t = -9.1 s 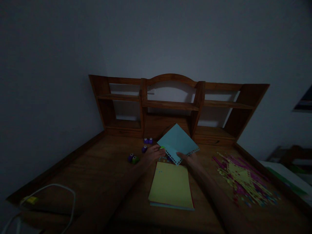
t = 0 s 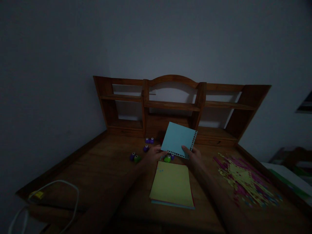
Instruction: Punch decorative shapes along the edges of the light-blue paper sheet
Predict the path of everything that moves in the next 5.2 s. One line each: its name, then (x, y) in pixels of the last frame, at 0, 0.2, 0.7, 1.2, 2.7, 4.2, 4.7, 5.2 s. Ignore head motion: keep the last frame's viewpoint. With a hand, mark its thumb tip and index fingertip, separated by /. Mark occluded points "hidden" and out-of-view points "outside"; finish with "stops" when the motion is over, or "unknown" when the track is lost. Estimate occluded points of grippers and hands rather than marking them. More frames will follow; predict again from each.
light-blue paper sheet: (179, 139) (179, 139) (179, 139) (174, 139) (172, 140) (159, 134) (157, 134) (155, 135)
purple craft punch: (172, 157) (172, 157) (172, 157) (172, 157) (172, 157) (174, 157) (185, 145) (185, 145)
left hand: (167, 152)/(169, 151) (168, 153)/(170, 150) (168, 153)/(170, 151) (166, 152)/(167, 152) (164, 147)/(166, 149) (164, 147)/(163, 151) unknown
right hand: (184, 147)/(182, 147) (184, 147)/(183, 147) (184, 147)/(182, 148) (182, 149)/(180, 146) (183, 149)/(182, 149) (175, 158)/(172, 154) (188, 146)/(187, 144) (187, 146)/(187, 144)

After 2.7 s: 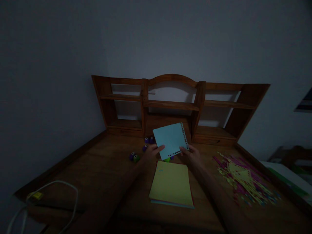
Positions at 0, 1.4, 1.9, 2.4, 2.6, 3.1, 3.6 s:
light-blue paper sheet: (171, 140) (158, 133) (156, 134) (154, 135) (154, 135) (155, 138) (157, 139)
purple craft punch: (172, 158) (174, 156) (184, 144) (185, 145) (187, 146) (188, 147) hidden
right hand: (182, 149)/(181, 148) (174, 158)/(171, 153) (187, 145)/(187, 144) (186, 145)/(186, 143) (190, 142)/(186, 145) (191, 141)/(185, 147) unknown

